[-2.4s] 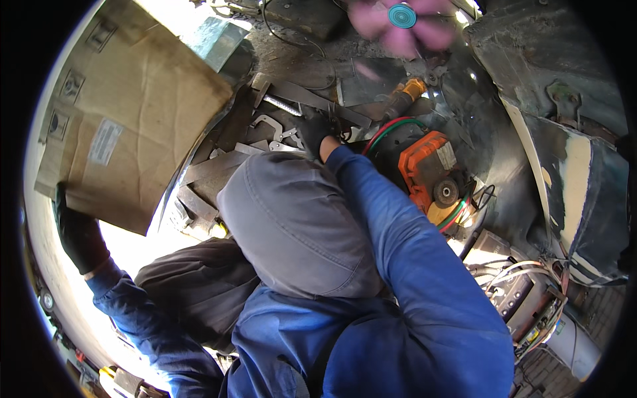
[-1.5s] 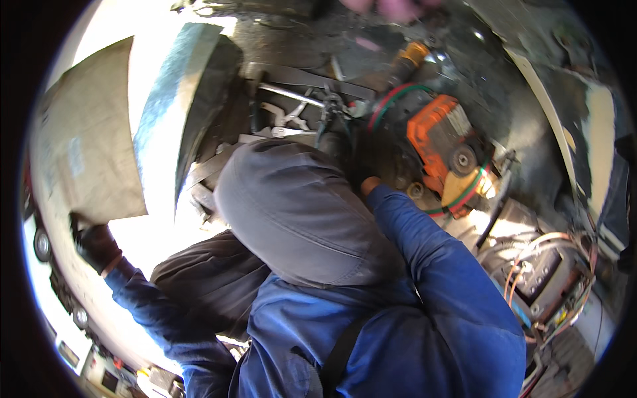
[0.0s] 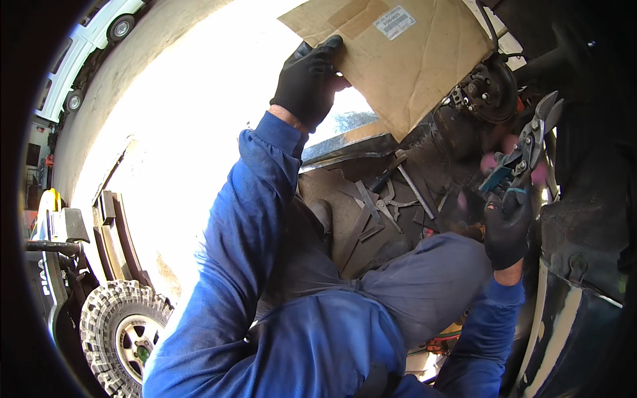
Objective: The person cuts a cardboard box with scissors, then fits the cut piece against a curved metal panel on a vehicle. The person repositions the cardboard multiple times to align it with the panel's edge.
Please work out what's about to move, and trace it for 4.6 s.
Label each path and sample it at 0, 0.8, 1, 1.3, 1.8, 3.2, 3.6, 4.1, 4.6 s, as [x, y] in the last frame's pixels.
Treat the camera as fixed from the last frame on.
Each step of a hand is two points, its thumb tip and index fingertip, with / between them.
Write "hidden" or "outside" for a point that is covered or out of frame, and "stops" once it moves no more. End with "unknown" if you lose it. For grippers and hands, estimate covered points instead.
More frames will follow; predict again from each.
brown cardboard sheet with label: [398, 50] [363, 175] [369, 157] [378, 92] [316, 64] [281, 56] [284, 55] [284, 58] [290, 62]
teal-handled tin snips: [526, 147] [430, 144] [426, 144] [470, 122] [452, 111] [370, 123] [373, 125] [375, 123] [376, 120]
left hand: [337, 61]/[340, 40] [388, 138]/[392, 123] [392, 117]/[404, 103] [337, 123]/[339, 117] [364, 152]/[365, 123] [339, 122]/[346, 93] [344, 120]/[339, 85] [345, 125]/[351, 106] [349, 128]/[336, 94]
right hand: [484, 205]/[513, 165] [433, 196]/[433, 153] [426, 191]/[429, 154] [459, 151]/[448, 117] [437, 148]/[418, 105] [360, 189]/[371, 164] [361, 191]/[367, 175] [365, 189]/[370, 167] [369, 185]/[374, 150]

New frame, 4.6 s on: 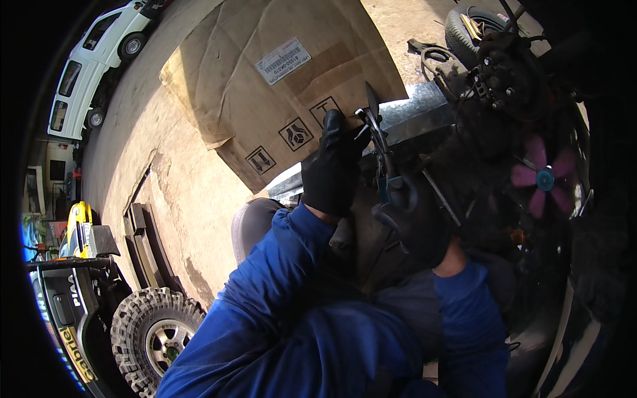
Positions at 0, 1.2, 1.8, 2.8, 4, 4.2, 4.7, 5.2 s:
brown cardboard sheet with label: [281, 80] [297, 93] [306, 93] [316, 98] [319, 103] [322, 105] stops
teal-handled tin snips: [379, 139] [387, 147] [393, 142] [399, 138] [404, 136] stops
left hand: [356, 144]/[336, 109] [360, 165]/[354, 138] [356, 171]/[363, 138] [362, 184]/[373, 152] [360, 191]/[369, 159] [361, 192]/[369, 160] [363, 196]/[372, 166] [359, 196]/[372, 167]
right hand: [377, 211]/[383, 169] [380, 206]/[388, 183] [383, 197]/[390, 183] [386, 183]/[393, 186] [392, 179]/[391, 180] [392, 180]/[390, 180] [395, 175]/[391, 171] [397, 168]/[388, 160]

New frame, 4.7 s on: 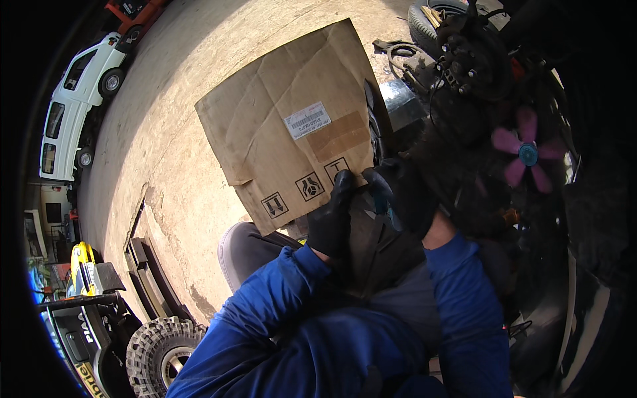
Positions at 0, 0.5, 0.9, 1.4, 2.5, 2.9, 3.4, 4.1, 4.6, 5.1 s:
brown cardboard sheet with label: [291, 124] [288, 124] [289, 128] [293, 134] [289, 138] [292, 143] [297, 148] [301, 151] [302, 153] [318, 170]
teal-handled tin snips: [375, 135] [376, 136] [376, 135] [378, 134] [378, 132] [378, 131] [380, 129] [385, 125] [386, 122] [414, 107]
left hand: [342, 202]/[345, 172] [338, 203]/[345, 173] [339, 208]/[345, 177] [339, 213]/[346, 183] [340, 216]/[349, 191] [342, 222]/[349, 195] [344, 226]/[352, 198] [349, 233]/[353, 206] [348, 234]/[353, 208] [361, 241]/[359, 232]
right hand: [366, 177]/[363, 173] [368, 170]/[359, 163] [363, 160]/[363, 172] [367, 163]/[357, 162] [363, 158]/[362, 169] [364, 162]/[362, 163] [364, 156]/[363, 153] [367, 148]/[364, 149] [371, 139]/[365, 147] [390, 131]/[385, 128]

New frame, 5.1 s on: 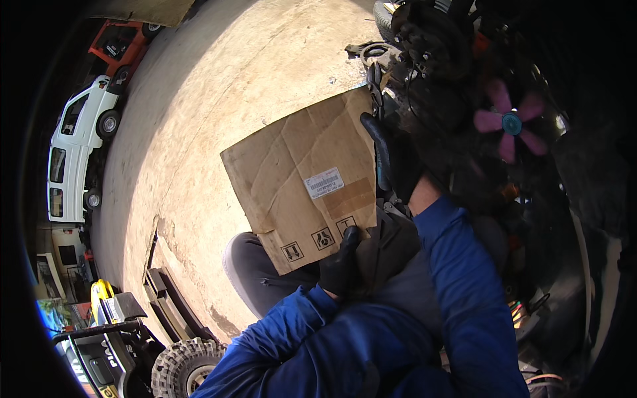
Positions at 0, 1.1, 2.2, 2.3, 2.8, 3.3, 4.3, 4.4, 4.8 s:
brown cardboard sheet with label: [307, 179] [348, 140] [454, 168] [451, 168] [412, 185] stops
teal-handled tin snips: [377, 104] [390, 208] stops
tapered cardboard strip: hidden [400, 89] [402, 81] [398, 73] [320, 136] [314, 176] [378, 108] [380, 116] [390, 87]
curved galvanized metal panel: [369, 105] [369, 105] [369, 105] [369, 105] [369, 105] [369, 105] [319, 161] stops
left hand: [355, 239]/[353, 231] [347, 191]/[351, 189] [405, 88]/[397, 89] [402, 81]/[396, 83] [321, 125]/[331, 129] [290, 177]/[298, 176] [254, 215]/[250, 217] [252, 211]/[247, 213] [247, 211]/[246, 212]
right hand: [360, 131]/[357, 130] [415, 148]/[405, 146] [476, 183]/[479, 181] [471, 183]/[474, 181] [386, 172]/[387, 166] [350, 190]/[350, 188] [401, 114]/[401, 116] [405, 121]/[405, 122] [409, 98]/[407, 94]

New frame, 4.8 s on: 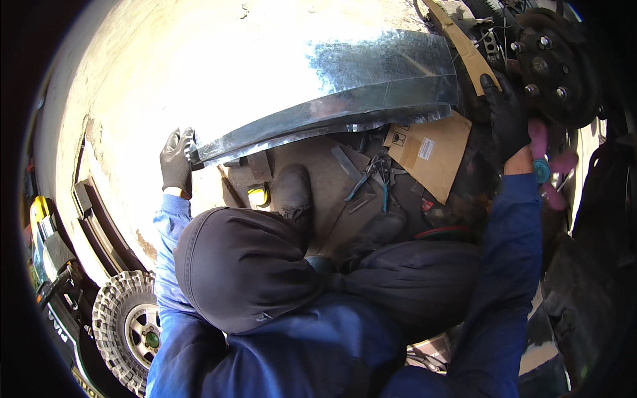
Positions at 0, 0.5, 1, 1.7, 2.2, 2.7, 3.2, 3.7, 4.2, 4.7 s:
tapered cardboard strip: [466, 50] [342, 87] [343, 77] [308, 86] [303, 90] [301, 100] [291, 106] [296, 97] [323, 43] [325, 71]
curved galvanized metal panel: [323, 90] [353, 72] [333, 81] [295, 91] [257, 104] [262, 102] [267, 94] [295, 92] [295, 100] [302, 97]
left hand: [185, 130]/[184, 129] [206, 118]/[185, 95] [280, 115]/[283, 93] [265, 129]/[262, 107] [194, 154]/[169, 143] [200, 153]/[191, 142] [211, 140]/[186, 121] [231, 124]/[229, 106] [242, 109]/[226, 89] [251, 101]/[230, 83]
right hand: [478, 78]/[474, 68] [380, 108]/[358, 83] [417, 87]/[430, 48] [384, 97]/[390, 55] [362, 100]/[350, 71] [359, 104]/[347, 76] [343, 111]/[342, 66] [343, 108]/[343, 68] [369, 79]/[367, 67] [375, 85]/[380, 53]

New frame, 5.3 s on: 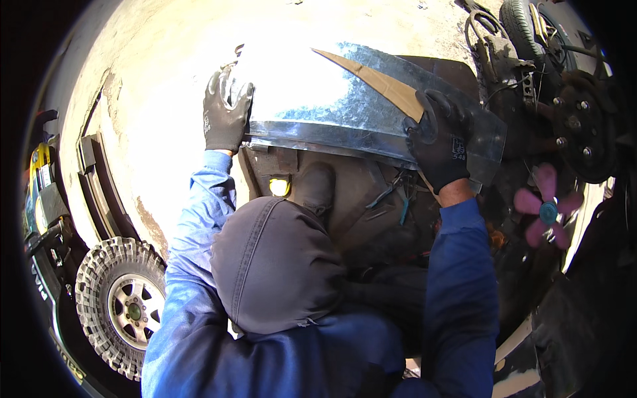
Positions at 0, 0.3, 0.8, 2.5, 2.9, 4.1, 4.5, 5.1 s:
tapered cardboard strip: [380, 83] [369, 101] [358, 107] [359, 119] [355, 123] [360, 103] [354, 107] [348, 110]
curved galvanized metal panel: [353, 101] [346, 102] [343, 97] [335, 94] [332, 93] [341, 92] [341, 94] [358, 93]
left hand: [248, 84]/[230, 68] [240, 84]/[243, 94] [229, 101]/[238, 103] [238, 108]/[243, 112] [237, 100]/[240, 109] [242, 97]/[237, 74] [269, 92]/[244, 74] [285, 102]/[240, 70]
right hand: [410, 126]/[418, 94] [408, 139]/[410, 106] [402, 138]/[404, 103] [405, 139]/[398, 106] [407, 135]/[398, 104] [401, 132]/[397, 94] [399, 131]/[392, 94] [385, 129]/[383, 91]

